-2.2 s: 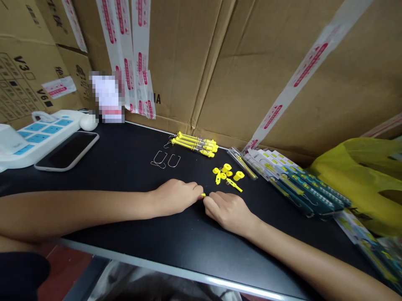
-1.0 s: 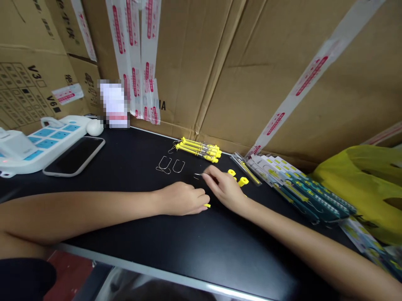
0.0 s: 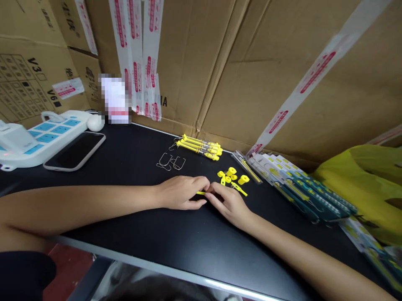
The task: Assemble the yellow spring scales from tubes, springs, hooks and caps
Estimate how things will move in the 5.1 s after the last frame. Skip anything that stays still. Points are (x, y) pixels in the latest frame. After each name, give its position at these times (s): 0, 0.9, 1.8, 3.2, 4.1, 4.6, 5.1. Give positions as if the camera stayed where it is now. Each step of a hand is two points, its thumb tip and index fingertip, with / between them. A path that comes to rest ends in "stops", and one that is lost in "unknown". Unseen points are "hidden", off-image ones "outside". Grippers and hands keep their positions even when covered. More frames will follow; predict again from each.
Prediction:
yellow plastic rod: (200, 193) (207, 183) (208, 177) (211, 190) (248, 157) (245, 164) hidden
yellow plastic cap: hidden (206, 183) (228, 181) (221, 180) stops
left hand: (204, 201)/(205, 192) (203, 186)/(201, 185) (202, 178)/(200, 179) (204, 190)/(204, 189) (204, 197)/(209, 197) (202, 191)/(207, 187) (202, 191)/(205, 176)
right hand: (206, 196)/(209, 199) (220, 180)/(221, 192) (224, 180)/(228, 178) (223, 179)/(216, 177) (258, 160)/(259, 165) (250, 164)/(258, 166) (211, 163)/(215, 157)

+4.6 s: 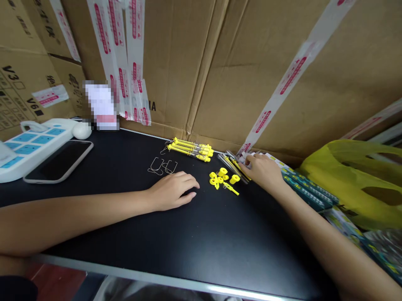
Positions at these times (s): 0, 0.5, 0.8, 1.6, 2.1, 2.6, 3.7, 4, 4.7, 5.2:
yellow spring scale: (189, 153) (189, 153) (187, 153) (177, 188) (184, 196) (182, 193) (183, 196) (181, 195) stops
yellow plastic rod: (236, 164) hidden hidden (244, 172) stops
yellow plastic cap: (207, 160) hidden hidden hidden (215, 200) (211, 199) (216, 204) (213, 201) stops
left hand: (194, 194)/(200, 190) (195, 194)/(197, 179) (194, 194)/(196, 179) (201, 213)/(212, 212) (196, 199)/(209, 195) (195, 198)/(208, 192) (192, 199)/(208, 194) (192, 199)/(206, 192) (191, 197)/(203, 190) (192, 199)/(203, 192)
right hand: (240, 163)/(248, 166) (203, 166)/(206, 159) (200, 160)/(204, 157) (205, 193)/(202, 193) (209, 201)/(207, 200) (214, 198)/(217, 207) (214, 204)/(216, 212) (213, 201)/(216, 210) (211, 204)/(212, 203) (212, 201)/(213, 206)

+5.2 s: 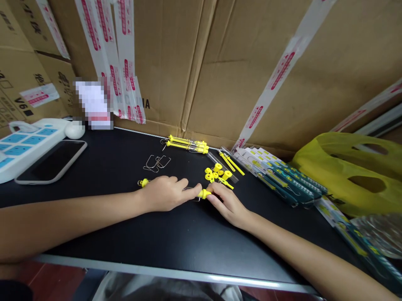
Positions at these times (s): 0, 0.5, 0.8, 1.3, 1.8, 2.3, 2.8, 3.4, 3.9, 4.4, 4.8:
left hand: (188, 195)/(198, 187) (189, 194)/(196, 187) (188, 194)/(195, 187) (189, 195)/(190, 190) (189, 195)/(189, 190) (191, 194)/(188, 190) (192, 194)/(191, 189) (192, 197)/(191, 192) stops
right hand: (207, 196)/(208, 201) (207, 195)/(207, 196) (206, 195)/(208, 201) (224, 181)/(226, 182) (234, 177)/(236, 176) (233, 167)/(237, 167) (207, 195)/(205, 196) (205, 202)/(207, 198) (206, 203)/(206, 203) (204, 203)/(206, 201) (204, 201)/(206, 197)

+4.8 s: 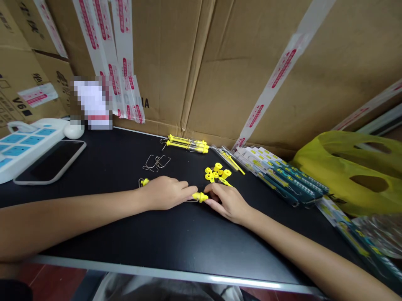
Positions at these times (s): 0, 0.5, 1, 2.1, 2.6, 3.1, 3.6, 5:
yellow plastic cap: (205, 197) (205, 198) (205, 199) (205, 198) (206, 197) (206, 198) (206, 197) (224, 191)
right hand: (204, 200)/(206, 196) (204, 204)/(207, 199) (204, 204)/(207, 203) (204, 201)/(206, 201) (204, 201)/(206, 197) (203, 202)/(205, 195) (205, 206)/(206, 201) (212, 190)/(221, 190)

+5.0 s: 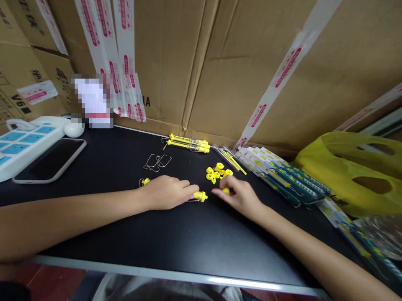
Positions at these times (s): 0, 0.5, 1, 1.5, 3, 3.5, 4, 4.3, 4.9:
yellow plastic cap: (226, 191) (245, 180) (231, 179) stops
left hand: (194, 197)/(192, 192) (193, 196)/(192, 191) (194, 196)/(192, 191) (195, 199)/(193, 191) (195, 197)/(197, 188) (195, 197)/(196, 189) (196, 200)/(195, 192) (198, 205)/(196, 196) (196, 199)/(189, 192)
right hand: (214, 190)/(223, 191) (236, 183)/(243, 181) (230, 181)/(235, 176) (209, 198)/(206, 189) (202, 206)/(200, 207) (202, 207)/(200, 208) (207, 201)/(201, 193) (208, 201)/(196, 197) (201, 195)/(195, 196)

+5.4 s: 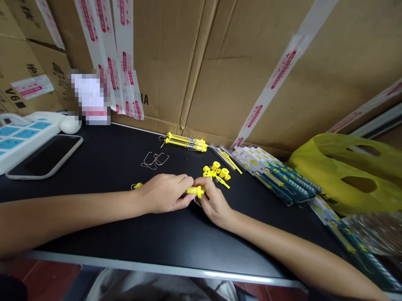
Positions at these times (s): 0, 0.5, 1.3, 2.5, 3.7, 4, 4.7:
left hand: (193, 193)/(185, 191) (199, 195)/(186, 194) (195, 197)/(183, 193) (197, 196)/(184, 194) (195, 178)/(186, 190) (195, 180)/(183, 189) (200, 194)/(184, 198)
right hand: (200, 194)/(192, 188) (200, 191)/(195, 190) (197, 189)/(193, 190) (196, 189)/(192, 190) (198, 194)/(196, 195) (199, 194)/(191, 196) (199, 193)/(195, 189)

